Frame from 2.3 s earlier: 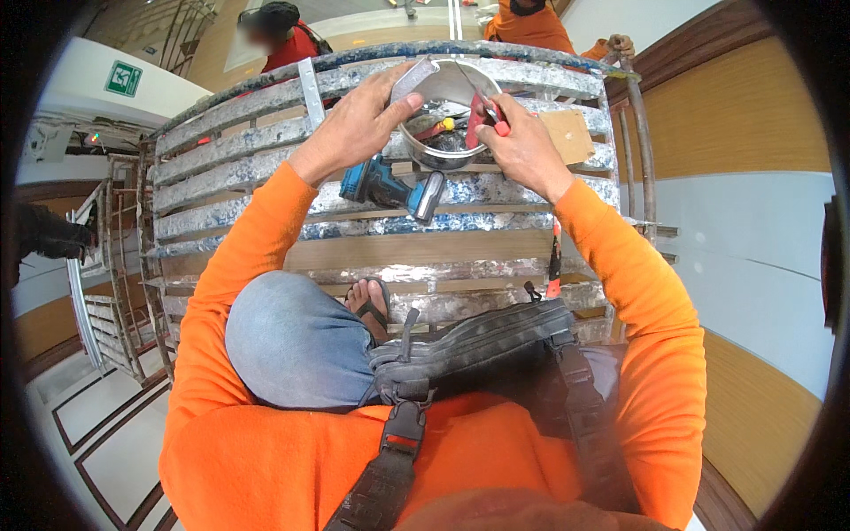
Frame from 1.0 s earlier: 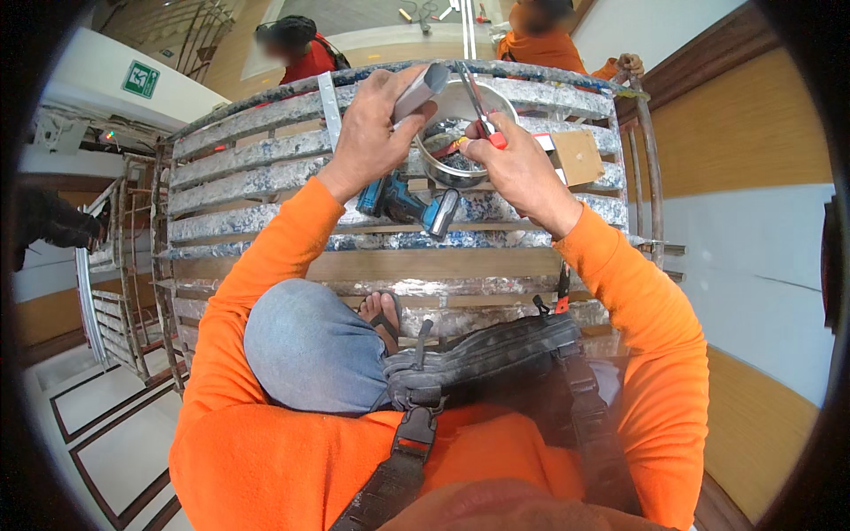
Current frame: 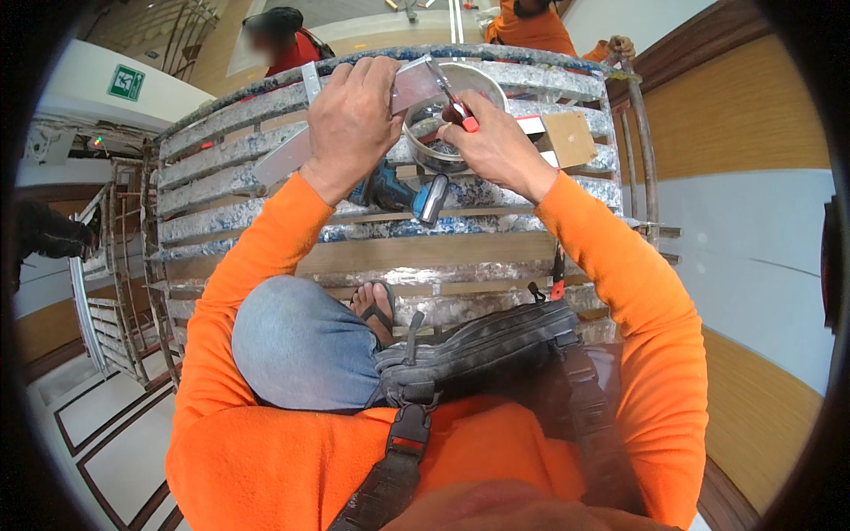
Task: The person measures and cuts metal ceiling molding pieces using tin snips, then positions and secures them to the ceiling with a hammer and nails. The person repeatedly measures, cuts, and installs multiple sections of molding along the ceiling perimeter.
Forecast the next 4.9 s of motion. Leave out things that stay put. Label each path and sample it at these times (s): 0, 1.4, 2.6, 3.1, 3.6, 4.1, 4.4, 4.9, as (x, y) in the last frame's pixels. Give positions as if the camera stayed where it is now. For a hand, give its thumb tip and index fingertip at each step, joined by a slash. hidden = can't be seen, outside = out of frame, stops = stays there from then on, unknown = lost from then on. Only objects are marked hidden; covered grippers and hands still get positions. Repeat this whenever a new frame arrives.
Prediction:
short silver metal channel: (405, 88) (388, 81) (421, 146) (419, 145) (415, 137) (417, 148) (417, 147) (408, 157)
red-handled tin snips: (454, 101) (443, 84) (461, 150) (461, 146) (453, 133) (463, 136) (461, 134) (453, 142)
left hand: (396, 100)/(394, 71) (395, 84)/(382, 64) (427, 160)/(416, 131) (425, 158)/(416, 132) (421, 146)/(413, 121) (429, 164)/(425, 135) (422, 166)/(425, 132) (417, 179)/(421, 165)
right hand: (440, 132)/(449, 118) (435, 106)/(456, 88) (456, 163)/(479, 158) (456, 159)/(478, 150) (445, 151)/(466, 128) (464, 152)/(480, 126) (457, 153)/(476, 134) (449, 160)/(463, 142)

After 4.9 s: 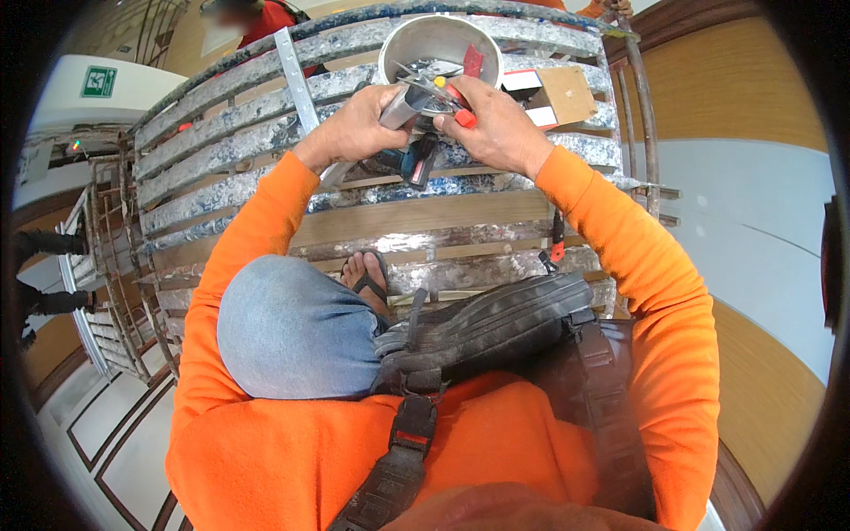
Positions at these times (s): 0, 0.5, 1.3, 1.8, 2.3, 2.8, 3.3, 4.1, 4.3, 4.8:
short silver metal channel: (393, 115) (394, 115) (393, 106) (370, 148) (374, 146) (363, 142) (362, 92) outside hidden hidden
red-handled tin snips: (444, 97) (445, 98) (448, 95) (455, 96) (452, 100) (448, 98) (557, 69) (743, 77) (737, 27) hidden
left hand: (404, 139)/(408, 123) (402, 148)/(404, 132) (426, 115)/(416, 112) (415, 117)/(418, 123) (421, 133)/(424, 131) (415, 126)/(421, 121) (404, 52)/(415, 32) outside unknown
right hand: (440, 116)/(454, 97) (436, 119)/(452, 101) (443, 110)/(467, 113) (446, 120)/(460, 110) (444, 122)/(458, 102) (444, 111)/(458, 97) (539, 78)/(538, 78) (680, 28)/(702, 26) (741, 49)/(757, 39) unknown

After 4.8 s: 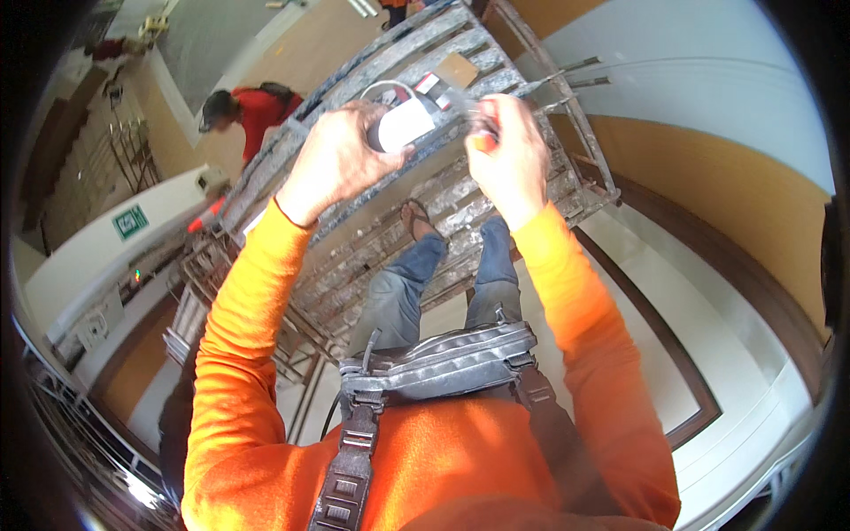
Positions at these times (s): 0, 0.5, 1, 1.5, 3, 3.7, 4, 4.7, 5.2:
short silver metal channel: (397, 129) (539, 125) (643, 267) (708, 347) (729, 507) (735, 496) (733, 492) (748, 485) (748, 485)
red-handled tin snips: (478, 119) (585, 287) (646, 288) (704, 379) outside stops
left hand: (407, 156)/(392, 121) (504, 98)/(481, 83) (605, 295)/(613, 259) (649, 324)/(670, 309) (746, 501)/(740, 496) (755, 487)/(752, 483) stops
right hand: (462, 144)/(478, 115) (569, 269)/(569, 264) (651, 268)/(644, 261) (712, 356)/(713, 359) outside outside stops

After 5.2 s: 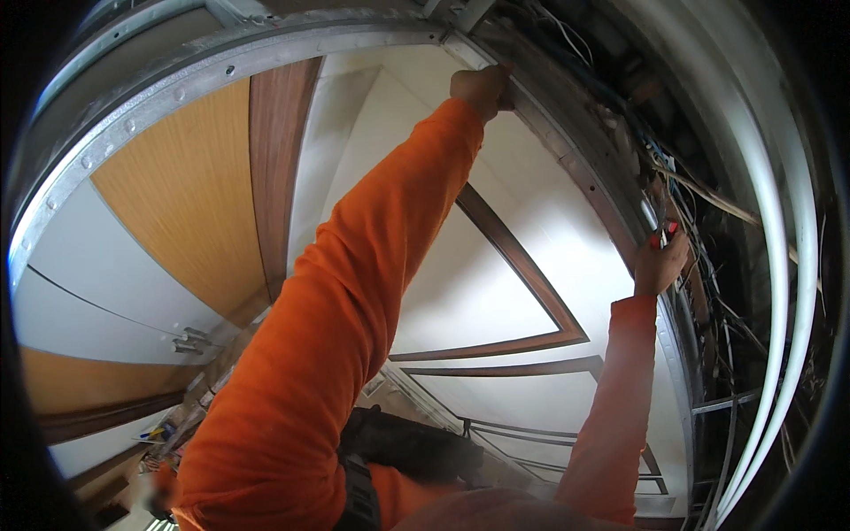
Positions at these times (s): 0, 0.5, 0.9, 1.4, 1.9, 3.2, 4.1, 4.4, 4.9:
short silver metal channel: (506, 85) (523, 96) (501, 72) (537, 105) (537, 111) (596, 156) (528, 92) (425, 213) (271, 435)
red-handled tin snips: (663, 228) (668, 229) (536, 116) (443, 74) (443, 76) (631, 153) (554, 136) (481, 291) (442, 405)
left hand: (509, 64)/(502, 79) (518, 69)/(510, 90) (515, 69)/(517, 89) (509, 75)/(512, 92) (512, 75)/(514, 92) (513, 63)/(515, 89) (517, 73)/(515, 86) (427, 207)/(429, 200) (265, 432)/(266, 431)
right hand: (657, 237)/(672, 228) (665, 234)/(678, 225) (538, 92)/(516, 98) (435, 44)/(424, 59) (434, 50)/(422, 69) (593, 162)/(603, 139) (558, 151)/(569, 126) (465, 292)/(479, 268) (420, 479)/(415, 472)

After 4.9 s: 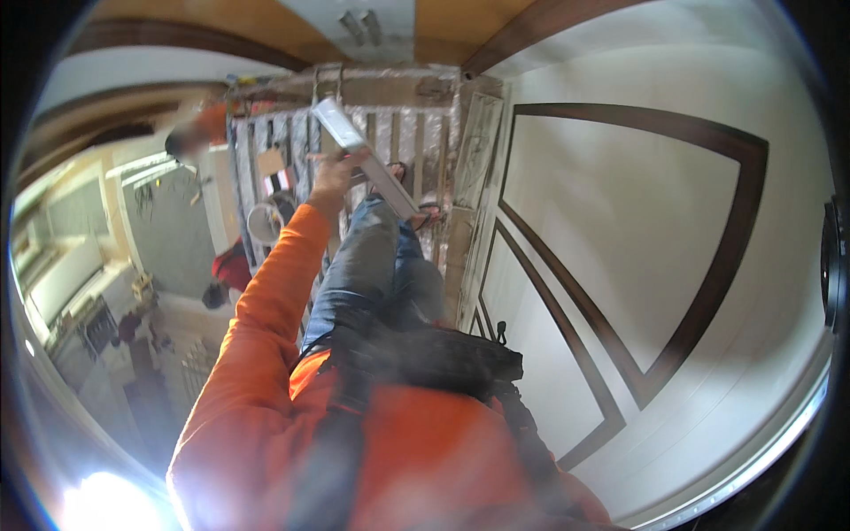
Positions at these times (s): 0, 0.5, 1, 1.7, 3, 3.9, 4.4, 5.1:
short silver metal channel: (367, 159) (306, 271) (317, 286) (326, 269) stops
red-handled tin snips: (564, 328) (463, 323) (399, 182) (364, 191) (354, 193) stops
hammer with orange and black handle: hidden (328, 161) (328, 161) (328, 161) (328, 161) (340, 134) (339, 119) (336, 128)
left hand: (363, 151)/(364, 151) (290, 269)/(299, 268) (308, 293)/(312, 290) (321, 275)/(325, 273) (266, 245)/(264, 245) (320, 276)/(307, 267) (326, 278)/(317, 274) (319, 278)/(307, 279)
right hand: (433, 338)/(437, 327) (449, 334)/(454, 323) (398, 195)/(389, 168) (376, 193)/(361, 196) (340, 158)/(323, 157) (352, 141)/(343, 129) (355, 126)/(343, 115) (351, 135)/(338, 123)

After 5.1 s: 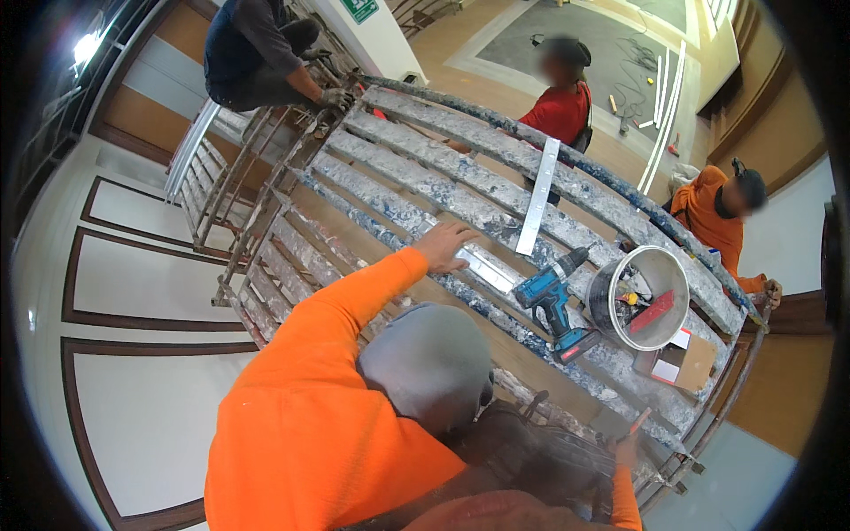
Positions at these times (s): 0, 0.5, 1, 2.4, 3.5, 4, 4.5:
hammer with orange and black handle: (635, 427) (631, 427) (631, 424) (623, 428) (621, 422) (630, 425) (649, 452)
small nail: hidden hidden hidden hidden hidden (641, 284) (464, 207)
left hand: (466, 258)/(479, 236) (613, 249)/(623, 242) (650, 273)/(658, 266) (619, 314)/(616, 311) (599, 313)/(604, 310) (633, 284)/(639, 276) (472, 213)/(477, 206)
right hand: (613, 440)/(636, 431) (616, 434)/(635, 431) (612, 428)/(624, 428) (609, 438)/(616, 439) (604, 434)/(620, 430) (617, 430)/(631, 425) (632, 463)/(643, 458)

